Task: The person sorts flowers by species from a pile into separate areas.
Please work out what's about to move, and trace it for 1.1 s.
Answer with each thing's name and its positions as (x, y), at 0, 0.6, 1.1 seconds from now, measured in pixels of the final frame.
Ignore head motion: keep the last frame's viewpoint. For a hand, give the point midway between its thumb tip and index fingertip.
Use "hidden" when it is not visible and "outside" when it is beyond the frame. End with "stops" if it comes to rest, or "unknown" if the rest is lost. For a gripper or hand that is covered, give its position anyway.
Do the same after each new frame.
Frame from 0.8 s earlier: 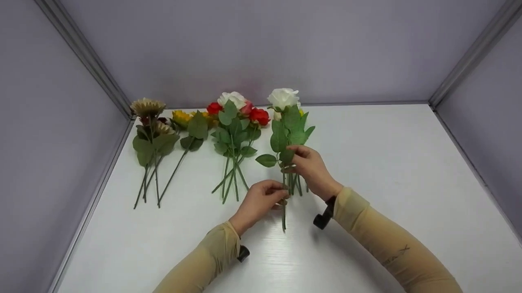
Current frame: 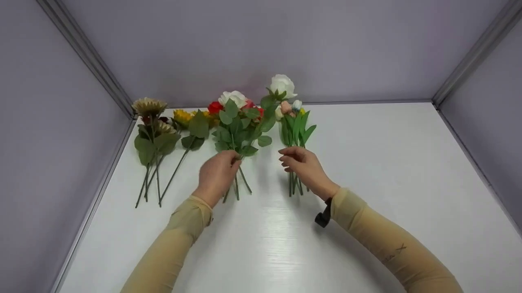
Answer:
white rose with leafy stem: (264, 119) (247, 131) hidden
left hand: (244, 162) (225, 165) unknown

